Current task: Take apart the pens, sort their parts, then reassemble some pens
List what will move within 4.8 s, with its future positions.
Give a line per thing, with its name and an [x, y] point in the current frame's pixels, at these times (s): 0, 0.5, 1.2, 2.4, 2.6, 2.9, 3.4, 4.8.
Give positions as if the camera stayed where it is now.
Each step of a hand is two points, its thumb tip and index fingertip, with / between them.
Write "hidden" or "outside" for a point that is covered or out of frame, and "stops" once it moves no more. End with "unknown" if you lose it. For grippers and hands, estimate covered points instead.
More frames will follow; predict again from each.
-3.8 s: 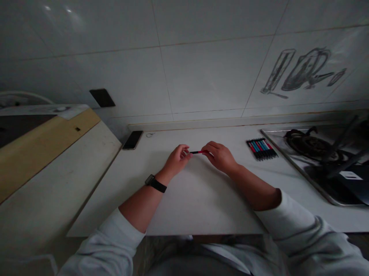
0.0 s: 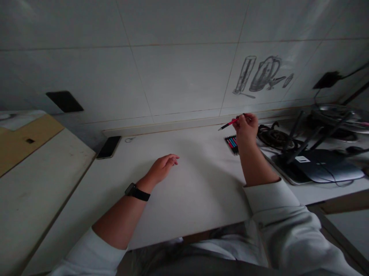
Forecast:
red pen with black grip: [232, 122] [235, 124] [227, 145] hidden hidden hidden [227, 146] [227, 146]
left hand: [174, 158]/[179, 159] [176, 160]/[179, 163] [177, 160]/[179, 164] [177, 161]/[179, 164] [176, 160]/[179, 164] [175, 160]/[178, 163] [175, 159]/[175, 165] [178, 165]/[178, 167]
right hand: [242, 114]/[247, 115] [237, 120]/[239, 116] [223, 139]/[222, 138] [225, 140]/[224, 138] [223, 136]/[221, 134] [206, 134]/[206, 136] [182, 168]/[186, 171] [182, 168]/[185, 171]

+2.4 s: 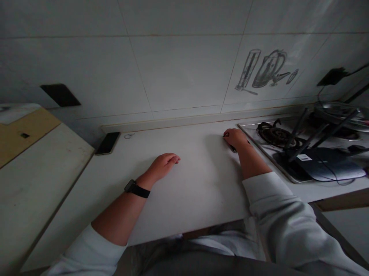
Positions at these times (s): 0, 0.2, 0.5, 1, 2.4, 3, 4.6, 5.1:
bunch of colored pens: [237, 141] [237, 141] [237, 141] [237, 141] [237, 141] [237, 141] [235, 141] [226, 139]
right hand: [226, 138]/[225, 135] [224, 134]/[222, 131] [208, 131]/[207, 133] [182, 165]/[187, 168] [182, 166]/[185, 168] [182, 166]/[185, 167] [227, 144]/[240, 134] [228, 143]/[230, 139]

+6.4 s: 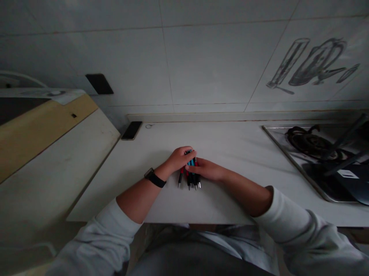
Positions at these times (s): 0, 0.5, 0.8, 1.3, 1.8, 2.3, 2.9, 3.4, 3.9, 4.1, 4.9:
bunch of colored pens: [190, 168] [193, 174] stops
red pen barrel: hidden hidden hidden [206, 171] [209, 173] [207, 155] [198, 143] [197, 144] stops
black pen grip with metal tip: hidden hidden hidden [209, 185] [213, 185] [211, 167] [187, 142] [186, 145] [186, 146] [186, 145] [205, 146]
left hand: [196, 153]/[192, 158] [198, 157]/[192, 163] [195, 157]/[192, 157] [199, 159]/[195, 159] [201, 161]/[200, 156] [200, 158]/[202, 151] [186, 145]/[186, 143] [187, 147]/[187, 145] [189, 147]/[190, 148] stops
right hand: [184, 169]/[185, 171] [199, 168]/[204, 170] [203, 167]/[200, 158] [204, 164]/[203, 159] [205, 164]/[205, 159] [206, 149]/[202, 144] [204, 147]/[205, 149] [206, 144]/[206, 150] [206, 144]/[205, 150] [206, 146]/[203, 144] [204, 148]/[205, 146]

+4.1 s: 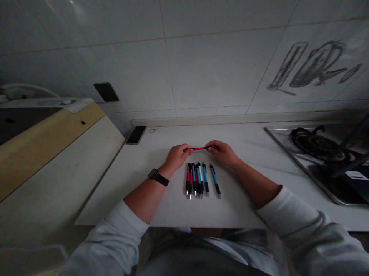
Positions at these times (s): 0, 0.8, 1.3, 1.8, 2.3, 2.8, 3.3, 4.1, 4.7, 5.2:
red pen barrel: [200, 148] [198, 148] [198, 150] [199, 150] [198, 150] [194, 155] [193, 155] [195, 154] [189, 150] [192, 153]
black pen grip with metal tip: [189, 149] [208, 149] [208, 149] [209, 150] [211, 148] [206, 153] [206, 151] [210, 153] [218, 146] [215, 150]
left hand: [192, 150]/[193, 151] [191, 150]/[193, 150] [192, 151]/[193, 151] [193, 151]/[194, 151] [192, 151]/[193, 151] [199, 158]/[200, 155] [197, 156]/[198, 155] [197, 156]/[201, 153] [188, 151]/[189, 149] [191, 154]/[195, 155]
right hand: [208, 149]/[206, 147] [207, 151]/[208, 149] [207, 153]/[208, 150] [208, 153]/[206, 152] [208, 151]/[207, 150] [203, 155]/[201, 154] [204, 154]/[203, 152] [203, 155]/[202, 155] [214, 146]/[212, 147] [212, 151]/[210, 151]

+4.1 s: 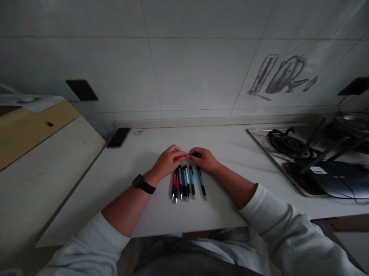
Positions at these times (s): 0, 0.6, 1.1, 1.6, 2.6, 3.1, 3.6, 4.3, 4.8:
red pen barrel: [180, 157] [175, 152] [177, 156] [171, 152] [130, 167] [116, 172] stops
black pen grip with metal tip: [197, 155] [205, 147] [201, 152] [202, 151] [203, 151] [203, 152] [202, 151] [189, 150] [181, 155]
thin white ink refill: [189, 156] [194, 146] [191, 152] [191, 152] [190, 151] [190, 151] [190, 151] [196, 142] [195, 147]
left hand: [184, 158]/[187, 155] [175, 153]/[176, 151] [178, 157]/[182, 157] [171, 152]/[173, 150] [135, 163]/[133, 160] [124, 167]/[123, 165] [124, 166]/[120, 166] [187, 156]/[185, 152] [184, 158]/[186, 153]
right hand: [190, 157]/[189, 157] [201, 148]/[199, 149] [199, 153]/[197, 153] [199, 153]/[197, 153] [200, 153]/[198, 152] [200, 153]/[198, 152] [200, 153]/[198, 152] [192, 148]/[193, 149] [192, 149]/[193, 150]

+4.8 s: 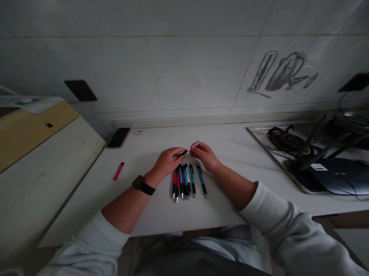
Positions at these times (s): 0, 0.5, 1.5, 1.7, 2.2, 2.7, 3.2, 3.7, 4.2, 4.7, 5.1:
black pen grip with metal tip: [182, 154] [178, 155] [173, 153] [174, 153] [173, 153] [169, 149] [168, 149] [169, 150] stops
thin white ink refill: [195, 146] [197, 146] [227, 134] [206, 141] [190, 141] [191, 142] [191, 142] [191, 142] [191, 142] [198, 140] [206, 138]
small pen spring: [181, 155] [181, 155] [181, 155] [181, 155] [181, 155] [181, 155] [192, 142] [218, 134] hidden hidden hidden
left hand: [184, 157]/[186, 151] [183, 155]/[185, 154] [177, 154]/[178, 155] [178, 154]/[179, 154] [178, 153]/[179, 153] [173, 149]/[174, 149] [173, 149]/[174, 149] [174, 150]/[175, 151] stops
right hand: [192, 148]/[193, 149] [193, 148]/[194, 147] [223, 135]/[222, 134] [205, 145]/[203, 142] [192, 143]/[191, 143] [182, 155]/[182, 157] [197, 143]/[191, 143] [220, 136]/[218, 134] [218, 133]/[215, 130] [197, 145]/[195, 146] [209, 140]/[206, 141]

